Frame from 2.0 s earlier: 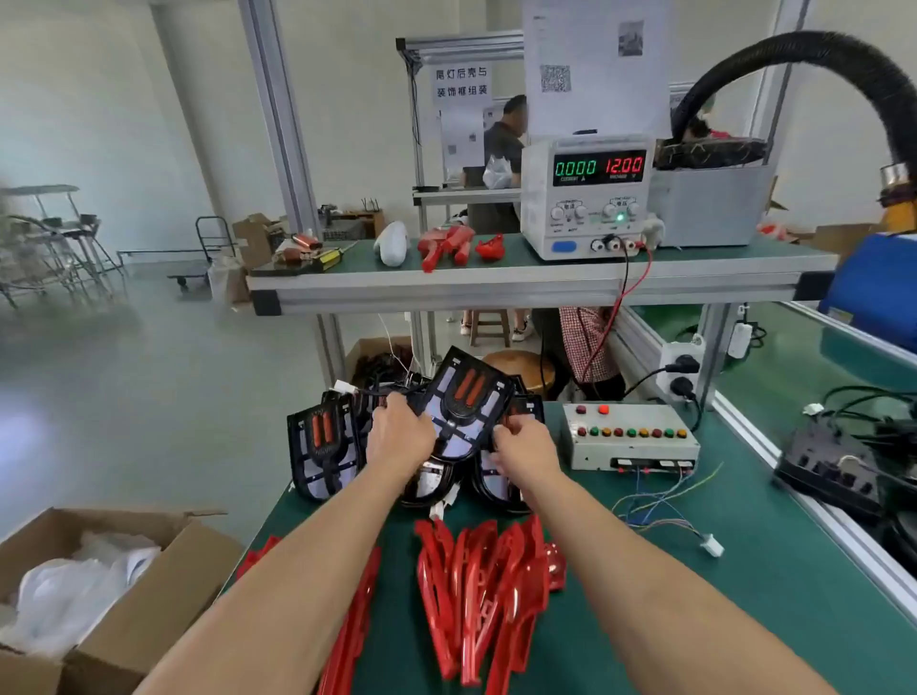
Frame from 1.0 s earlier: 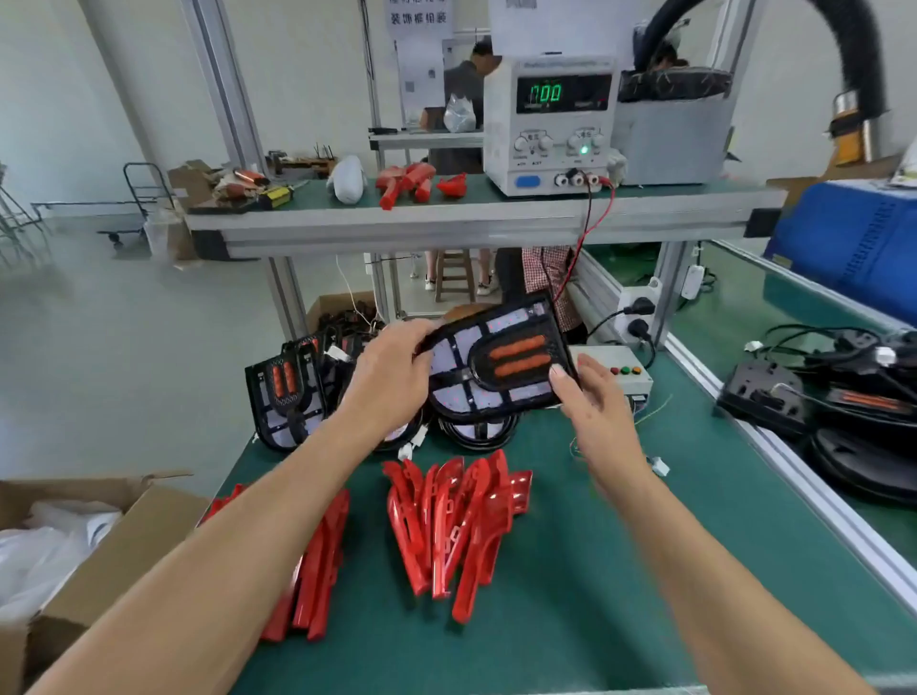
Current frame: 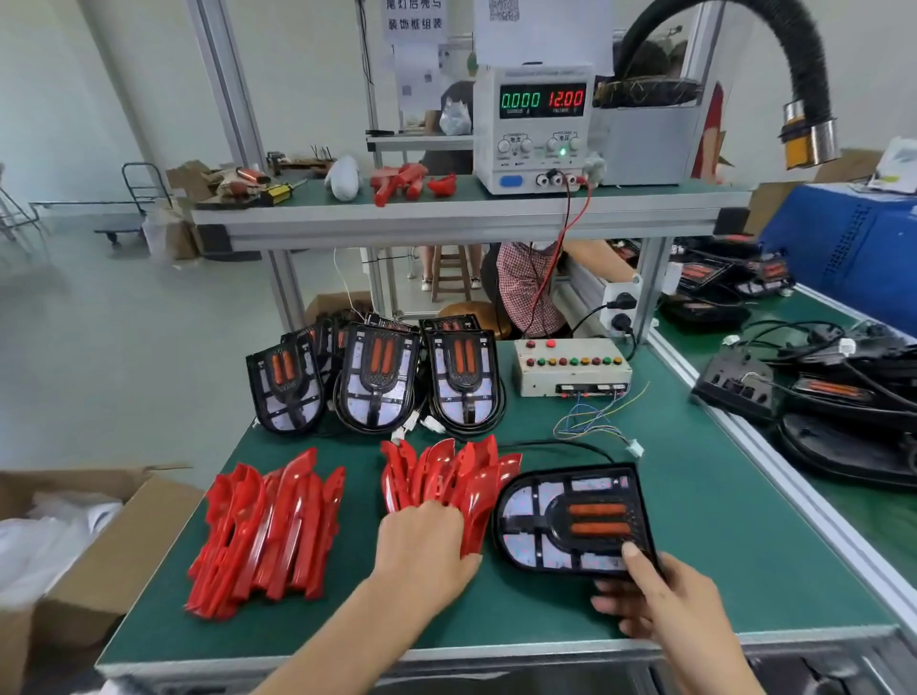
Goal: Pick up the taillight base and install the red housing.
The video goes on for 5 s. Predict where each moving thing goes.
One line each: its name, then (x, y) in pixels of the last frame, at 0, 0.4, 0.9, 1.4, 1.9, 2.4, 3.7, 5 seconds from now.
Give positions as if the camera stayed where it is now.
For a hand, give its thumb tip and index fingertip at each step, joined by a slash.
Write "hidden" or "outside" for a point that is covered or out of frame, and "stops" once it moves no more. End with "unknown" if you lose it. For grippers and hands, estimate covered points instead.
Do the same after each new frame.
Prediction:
black taillight base: (576, 520) (564, 524) (555, 518) (575, 535) (567, 528) (567, 523) (572, 517) (557, 495)
red curved housing piece: hidden hidden (496, 430) (551, 437) (540, 497) (538, 486) (553, 478) (547, 454)
left hand: (476, 543)/(448, 536) (455, 509)/(440, 513) (499, 474)/(489, 508) (553, 510)/(543, 512) (503, 493)/(497, 471) (508, 490)/(493, 470) (533, 496)/(511, 454) (502, 446)/(515, 439)
right hand: (624, 549)/(612, 567) (609, 557)/(627, 593) (592, 514)/(586, 512) (555, 466)/(567, 481) (566, 491)/(558, 469) (559, 488)/(552, 465) (616, 487)/(610, 472) (609, 466)/(604, 453)

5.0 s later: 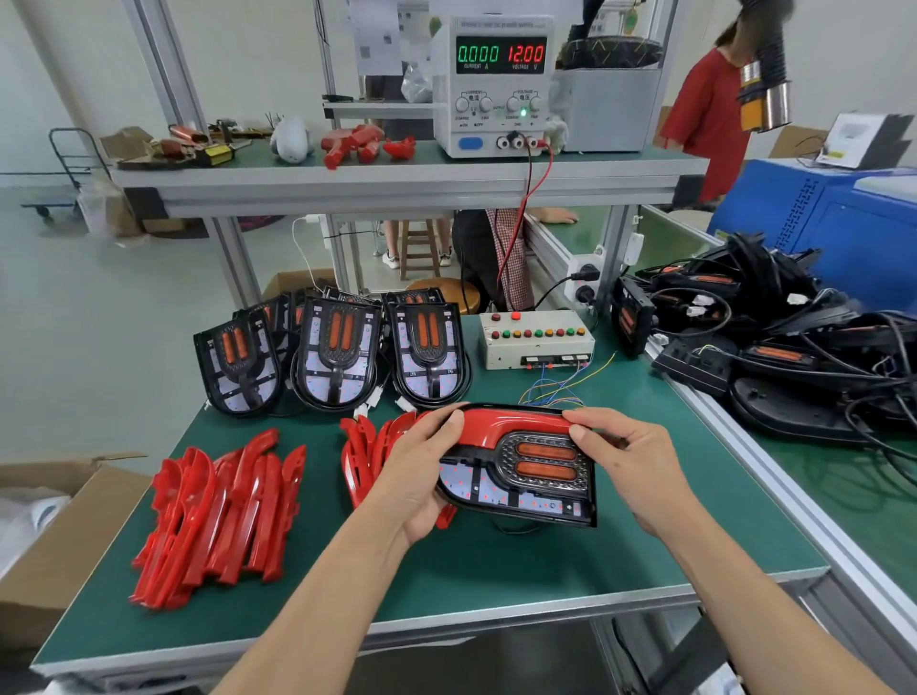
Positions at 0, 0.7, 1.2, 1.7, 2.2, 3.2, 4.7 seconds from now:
black taillight base: (519, 463) (512, 471) (523, 494) (525, 496) (529, 494) (574, 505) (557, 501)
red curved housing piece: (509, 423) (505, 430) (501, 453) (506, 456) (525, 452) (594, 486) (575, 483)
left hand: (464, 417)/(477, 409) (461, 426)/(471, 411) (482, 434)/(490, 414) (484, 433)/(488, 417) (484, 449)/(488, 419) (350, 444)/(352, 455) (467, 416)/(488, 424)
right hand: (570, 432)/(565, 420) (567, 442)/(560, 430) (483, 425)/(486, 443) (484, 426)/(476, 440) (491, 433)/(487, 442) (560, 449)/(561, 474) (559, 435)/(563, 452)

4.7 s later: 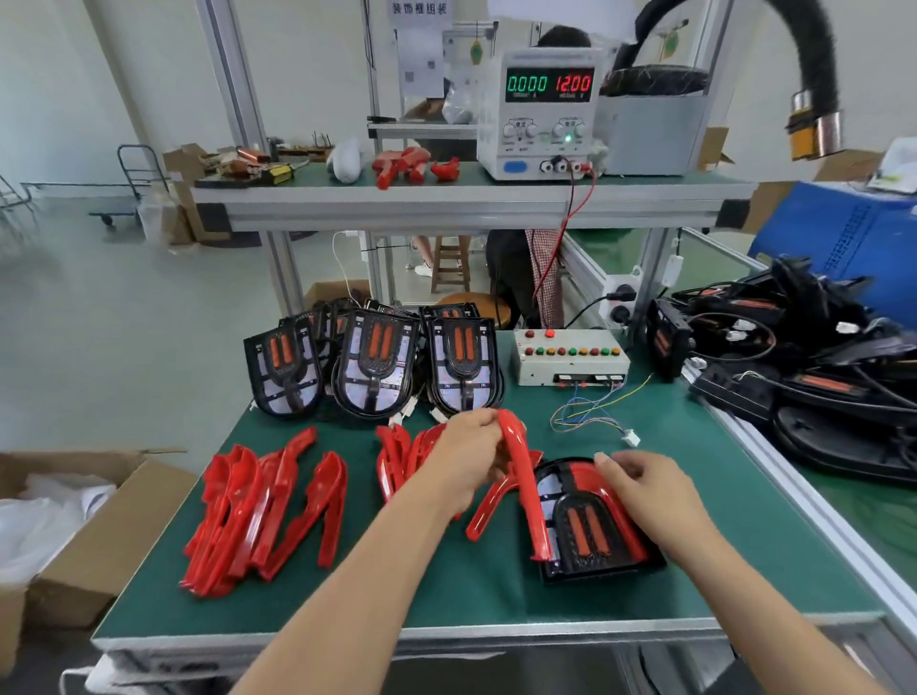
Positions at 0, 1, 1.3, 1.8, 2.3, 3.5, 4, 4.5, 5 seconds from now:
black taillight base: (590, 522) (576, 530) (575, 525) (576, 489) (583, 490) (565, 455) (559, 448) stops
red curved housing piece: (609, 504) hidden hidden (590, 449) (595, 465) (578, 422) (569, 414) stops
red curved housing piece: (526, 480) (574, 496) (573, 492) (556, 459) (546, 485) (536, 473) (531, 465) stops
left hand: (503, 430)/(524, 439) (544, 512)/(553, 509) (562, 506)/(570, 504) (552, 498)/(557, 492) (553, 473)/(541, 463) (535, 453)/(524, 440) (532, 457)/(520, 443) (547, 467)/(520, 444) (496, 433)/(511, 435)
right hand: (594, 455)/(597, 472) (559, 496)/(592, 518) (567, 501)/(597, 521) (556, 481)/(581, 502) (559, 534)/(573, 520) (589, 501)/(578, 507) (594, 497)/(572, 495) (599, 496)/(576, 488) (604, 493)/(580, 481)

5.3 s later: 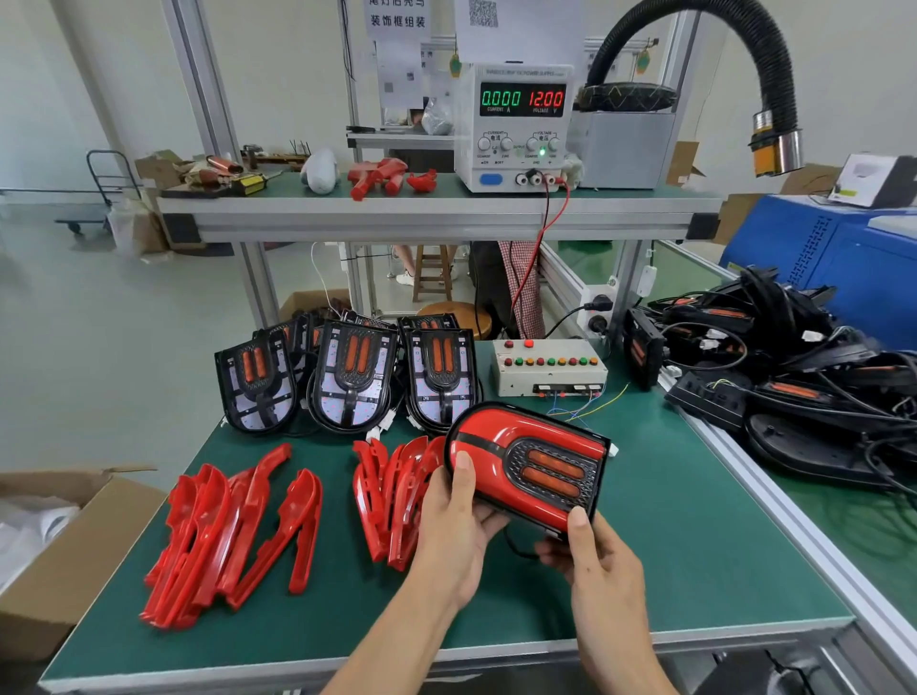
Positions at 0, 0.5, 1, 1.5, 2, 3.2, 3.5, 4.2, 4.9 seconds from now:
black taillight base: (529, 466) (526, 465) (534, 472) (546, 476) (556, 505) (560, 498) (556, 505) (555, 533) (558, 536)
red curved housing piece: (539, 433) (537, 431) (549, 437) (567, 448) (593, 520) (591, 523) (588, 529) (586, 558) (589, 559)
red curved housing piece: (503, 484) (500, 484) (508, 490) (515, 492) (522, 505) (536, 464) (534, 471) (534, 494) (537, 495)
left hand: (469, 453)/(483, 453) (479, 451)/(480, 447) (518, 468)/(496, 457) (520, 469)/(517, 453) (539, 475)/(535, 457) (491, 486)/(509, 483) (492, 488)/(513, 481) (503, 506)/(510, 496) (500, 501)/(506, 496)
right hand: (576, 513)/(553, 500) (570, 510)/(548, 501) (574, 518)/(558, 502) (553, 536)/(549, 533) (541, 425)/(541, 416) (559, 410)/(565, 439) (559, 417)/(562, 445) (555, 466)/(548, 462) (556, 466)/(553, 462)

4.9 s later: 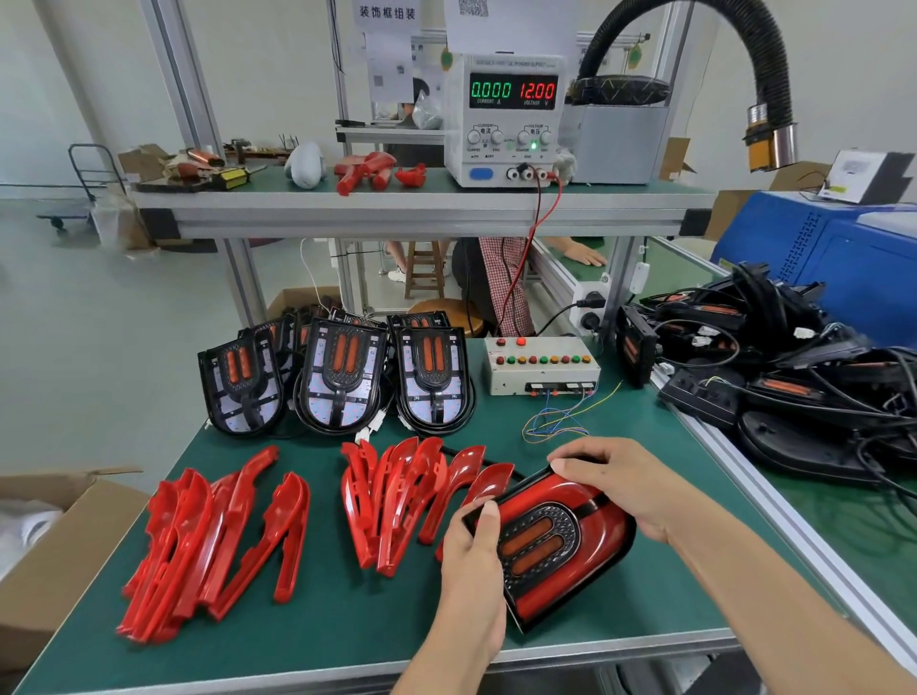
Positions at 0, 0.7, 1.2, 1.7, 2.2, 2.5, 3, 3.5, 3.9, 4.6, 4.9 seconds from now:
black taillight base: (550, 539) (549, 537) (551, 534) (540, 536) (548, 533) (552, 526) (561, 525) (575, 531) (643, 539) (633, 541) (633, 541)
red curved housing piece: (582, 563) (580, 564) (582, 562) (570, 563) (578, 559) (585, 552) (594, 552) (609, 557) (685, 556) (673, 555) (673, 554)
red curved housing piece: (529, 497) (531, 495) (530, 492) (520, 494) (527, 491) (529, 485) (537, 486) (549, 490) (611, 510) (601, 512) (602, 511)
left hand: (491, 504)/(498, 498) (494, 494)/(498, 494) (490, 502)/(507, 494) (480, 503)/(499, 495) (483, 503)/(503, 490) (490, 497)/(504, 485) (487, 509)/(510, 488) (503, 519)/(518, 498) (524, 540)/(533, 550) (410, 423)/(407, 422) (410, 431)/(404, 425)
right hand: (548, 468)/(545, 463) (548, 455)/(547, 464) (581, 472)/(564, 452) (571, 476)/(553, 458) (574, 471)/(555, 453) (578, 458)/(560, 448) (592, 459)/(572, 450) (593, 461)/(578, 456) (654, 467)/(636, 465) (634, 469)/(636, 494) (634, 469)/(633, 489)

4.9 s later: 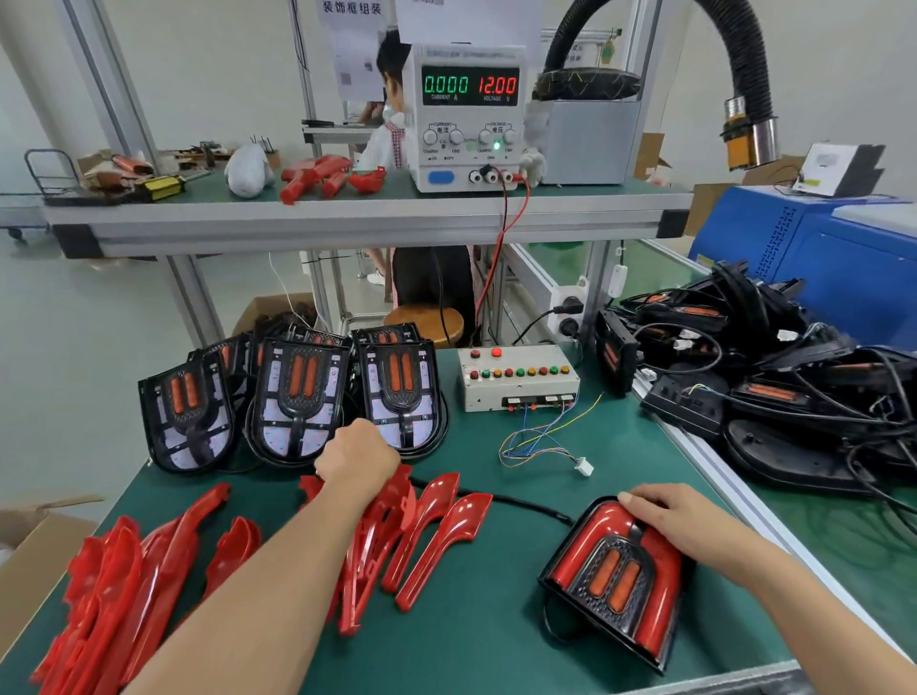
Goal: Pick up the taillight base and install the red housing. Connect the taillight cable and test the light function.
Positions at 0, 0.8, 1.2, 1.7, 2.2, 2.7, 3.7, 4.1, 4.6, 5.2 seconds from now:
black taillight base: (618, 573) (618, 577) (621, 577) (634, 587) stops
white test lead connector: (585, 467) (585, 467) (585, 467) (585, 467) (585, 467) (585, 467) (535, 396) (534, 401) (533, 416) (527, 456)
black taillight cable with white plug: (516, 503) (509, 499) (492, 463) (517, 446) (576, 437) (620, 447) (578, 471) (576, 470) (577, 474) (567, 505)
left hand: (374, 460)/(368, 453) (384, 459)/(375, 456) (417, 409)/(400, 407) (508, 409)/(483, 415) (509, 430)/(515, 434) (564, 465)/(568, 468) (531, 399)/(544, 381) (532, 409)/(542, 391) (532, 420)/(526, 413) (524, 455)/(529, 445)
right hand: (617, 495)/(616, 516) (617, 493)/(615, 514) (618, 492)/(617, 510) (525, 461)/(520, 409) (584, 385)/(564, 387) (658, 393)/(650, 401) (557, 395)/(550, 398) (549, 399)/(542, 408) (546, 418)/(545, 429) (539, 455)/(544, 472)

